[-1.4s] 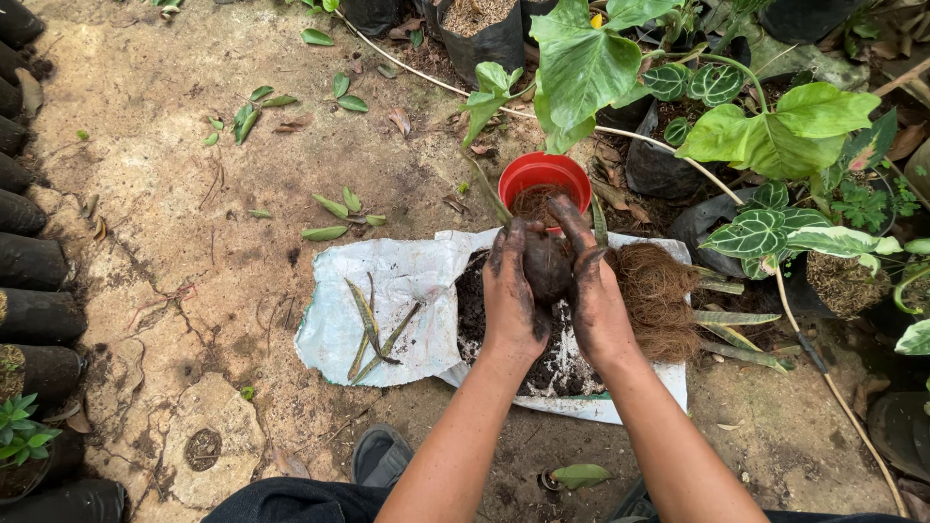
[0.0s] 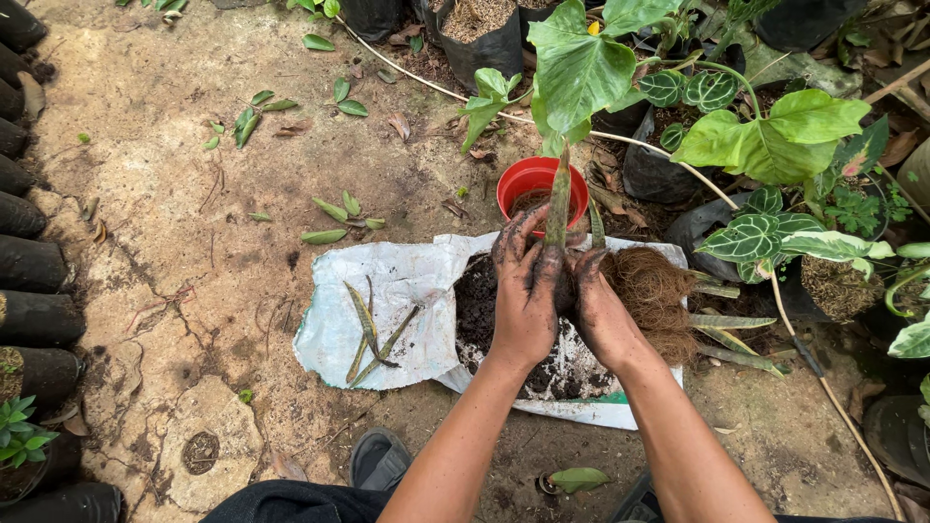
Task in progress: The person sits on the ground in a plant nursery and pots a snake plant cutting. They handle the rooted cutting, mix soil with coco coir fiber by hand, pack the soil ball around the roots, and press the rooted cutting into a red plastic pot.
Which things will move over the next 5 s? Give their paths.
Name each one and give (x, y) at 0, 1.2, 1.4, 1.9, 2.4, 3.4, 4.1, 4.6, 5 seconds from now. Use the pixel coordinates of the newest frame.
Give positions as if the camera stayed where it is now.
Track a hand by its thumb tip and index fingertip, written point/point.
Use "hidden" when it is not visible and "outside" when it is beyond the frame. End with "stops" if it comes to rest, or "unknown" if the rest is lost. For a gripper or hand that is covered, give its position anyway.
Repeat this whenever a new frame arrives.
left hand: (558, 253)/(564, 224) (515, 233)/(545, 227) (522, 237)/(546, 228) (531, 241)/(541, 220) (518, 238)/(549, 221) (525, 236)/(554, 235) (537, 245)/(564, 239) (535, 241)/(565, 227) (549, 239)/(556, 234)
right hand: (591, 252)/(551, 245) (586, 269)/(566, 206) (572, 262)/(564, 210) (554, 267)/(558, 222) (564, 249)/(558, 219) (580, 285)/(588, 198) (558, 275)/(573, 203) (552, 265)/(549, 216) (574, 276)/(580, 185)

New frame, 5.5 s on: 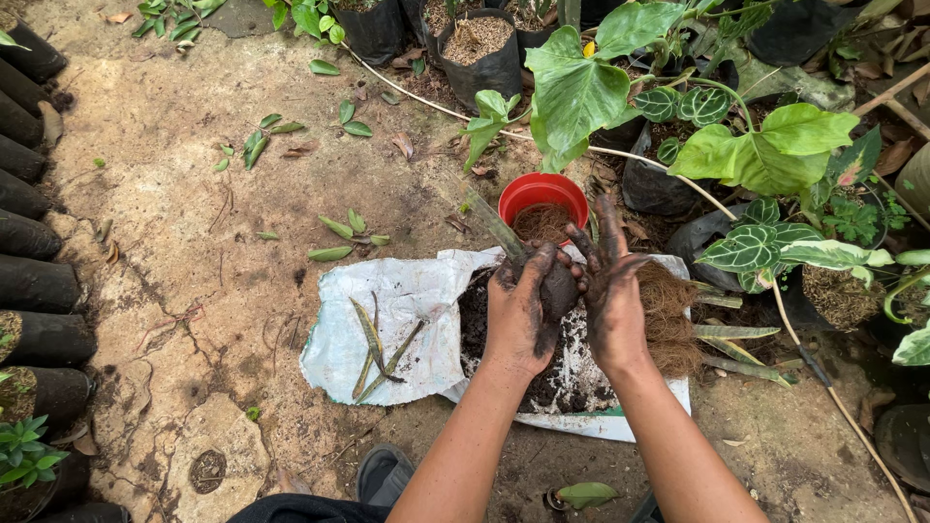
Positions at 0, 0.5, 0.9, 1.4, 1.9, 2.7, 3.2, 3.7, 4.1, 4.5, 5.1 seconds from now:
snake plant cutting with soil ball: (555, 286) (547, 287) (545, 290) (533, 305) (542, 284) (543, 279) (541, 272) (553, 268) (554, 267) (552, 267) (545, 272)
left hand: (546, 250)/(554, 250) (518, 232)/(541, 251) (513, 231)/(542, 243) (505, 239)/(516, 262) (518, 246)/(540, 255) (527, 252)/(544, 254) (517, 242)/(540, 224) (515, 240)/(552, 217) (555, 250)/(570, 241) (558, 256)/(562, 243) (558, 260)/(561, 249)
right hand: (643, 260)/(604, 208) (635, 256)/(592, 215) (639, 250)/(584, 217) (632, 246)/(583, 215) (550, 278)/(546, 230) (548, 269)/(542, 231) (538, 271)/(553, 226) (561, 258)/(552, 254) (564, 259)/(575, 212) (570, 273)/(576, 212) (558, 264)/(565, 219)

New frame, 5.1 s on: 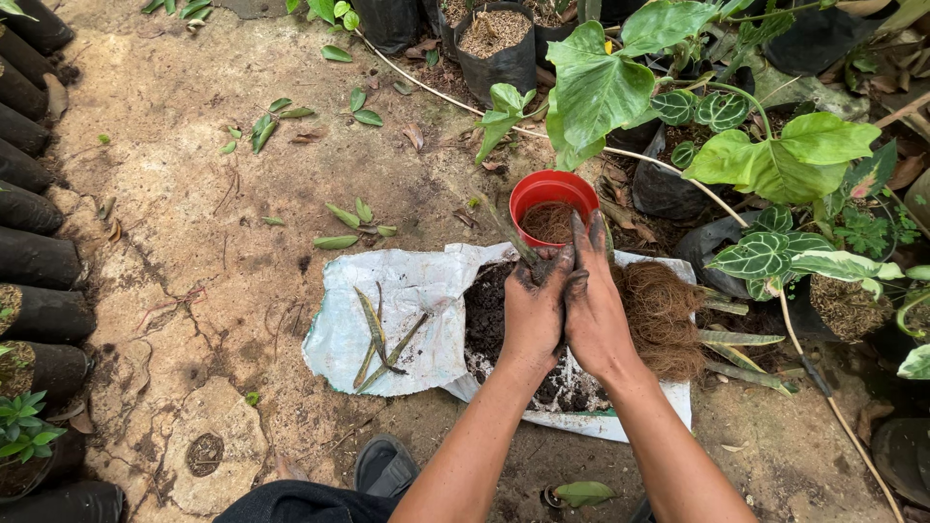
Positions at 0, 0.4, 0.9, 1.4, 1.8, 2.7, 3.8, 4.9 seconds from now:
snake plant cutting with soil ball: (555, 270) (569, 281) (569, 268) (573, 276) (577, 284) (572, 268) (584, 267) (556, 269)
left hand: (568, 258)/(572, 248) (550, 250)/(573, 256) (590, 261)/(558, 221) (578, 254)/(588, 249) (603, 280)/(605, 268) (582, 288)/(559, 238) (599, 275)/(594, 244) (554, 252)/(563, 236)
right hand: (570, 262)/(578, 217) (592, 254)/(577, 214) (583, 259)/(563, 283) (610, 251)/(597, 215) (622, 244)/(584, 220) (605, 259)/(567, 236) (608, 255)/(615, 214) (565, 285)/(571, 213)

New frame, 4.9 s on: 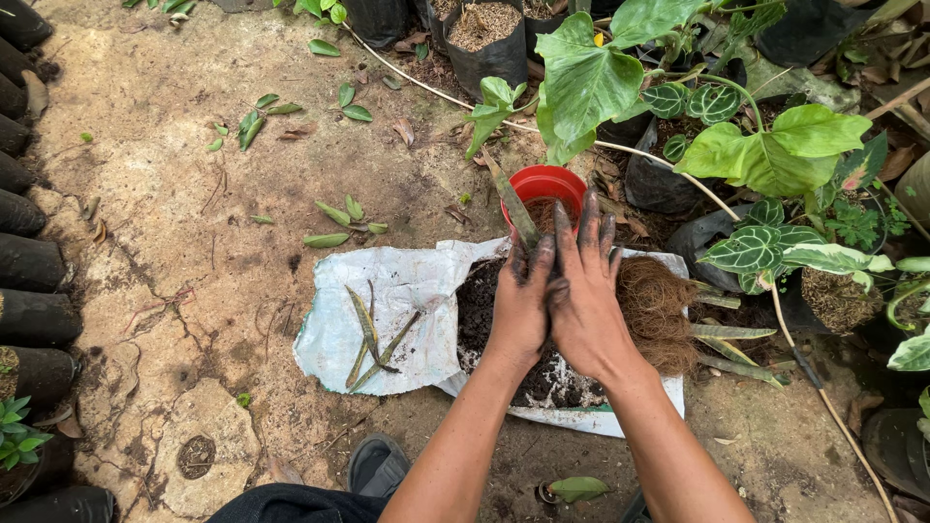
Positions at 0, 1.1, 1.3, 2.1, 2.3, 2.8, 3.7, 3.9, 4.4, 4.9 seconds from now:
snake plant cutting with soil ball: (548, 266) (536, 258) (541, 260) (539, 255) (546, 252) (555, 248) (550, 254) (542, 248) (545, 258) (541, 261)
left hand: (546, 248)/(555, 232) (505, 237)/(526, 222) (518, 240)/(534, 227) (511, 240)/(542, 224) (514, 238)/(538, 219) (543, 238)/(551, 219) (535, 239)/(538, 224) (547, 241)/(546, 221) (522, 236)/(533, 221) (509, 233)/(530, 227)
right hand: (557, 282)/(562, 209) (557, 260)/(563, 213) (536, 274)/(547, 222) (545, 274)/(555, 231) (566, 262)/(561, 219) (567, 258)/(565, 228) (572, 257)/(555, 231) (567, 258)/(555, 234) (555, 276)/(557, 224) (549, 278)/(545, 239)

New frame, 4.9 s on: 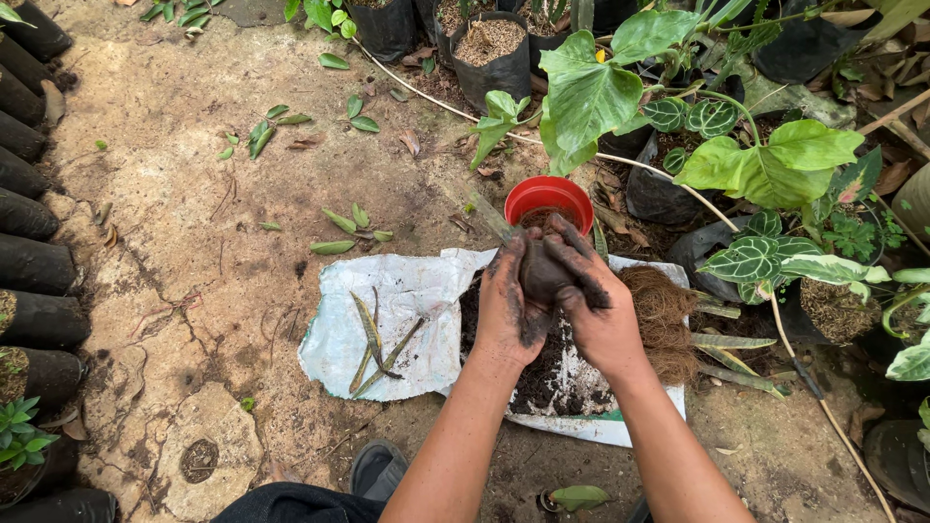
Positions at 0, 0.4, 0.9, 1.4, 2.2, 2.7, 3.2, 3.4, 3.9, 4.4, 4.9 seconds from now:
snake plant cutting with soil ball: (543, 269) (537, 275) (537, 275) (534, 273) (535, 265) (540, 261) (550, 253) (571, 254) (622, 232) (639, 244) (625, 247)
left hand: (513, 241)/(533, 235) (514, 238)/(533, 239) (521, 235)/(537, 246) (520, 233)/(541, 245) (500, 237)/(536, 234) (506, 241)/(544, 233) (513, 238)/(543, 232) (535, 243)/(568, 239) (563, 293)/(550, 293) (561, 335)/(566, 317) (549, 339)/(550, 327)
right hand: (551, 285)/(548, 247) (541, 292)/(536, 261) (531, 317)/(536, 268) (540, 308)/(539, 268) (543, 295)/(552, 251) (555, 284)/(556, 252) (546, 284)/(562, 239) (560, 282)/(570, 250) (608, 252)/(624, 223) (630, 258)/(646, 235) (617, 262)/(633, 235)

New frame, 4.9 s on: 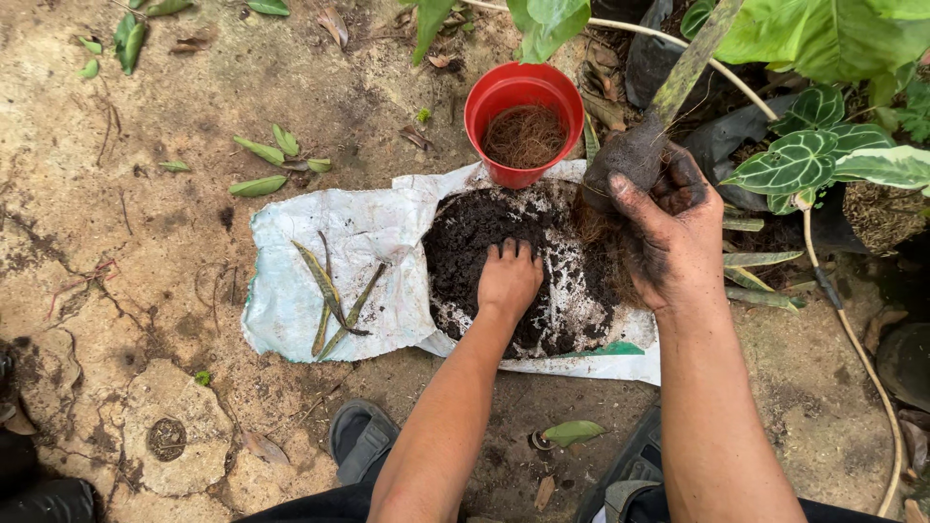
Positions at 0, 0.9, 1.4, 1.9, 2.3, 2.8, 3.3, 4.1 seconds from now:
snake plant cutting with soil ball: (628, 160) (576, 85) (591, 57) (565, 104) (579, 157) (563, 175) (560, 185) (564, 184)
handful of dark soil: hidden hidden (492, 145) (489, 127) (493, 182) (486, 194) (494, 202) (483, 189)
left hand: (535, 267)/(536, 251) (529, 210)/(498, 198) (510, 159)/(477, 158) (503, 145)/(505, 134) (512, 184)/(508, 182) (504, 201)/(504, 192) (525, 215)/(509, 182) (504, 184)/(507, 150)
right hand: (617, 184)/(638, 142) (561, 119)/(576, 56) (583, 79)/(594, 27) (559, 121)/(567, 82) (570, 179)/(577, 141) (555, 201)/(560, 166) (557, 203)/(563, 172) (563, 193)/(563, 171)

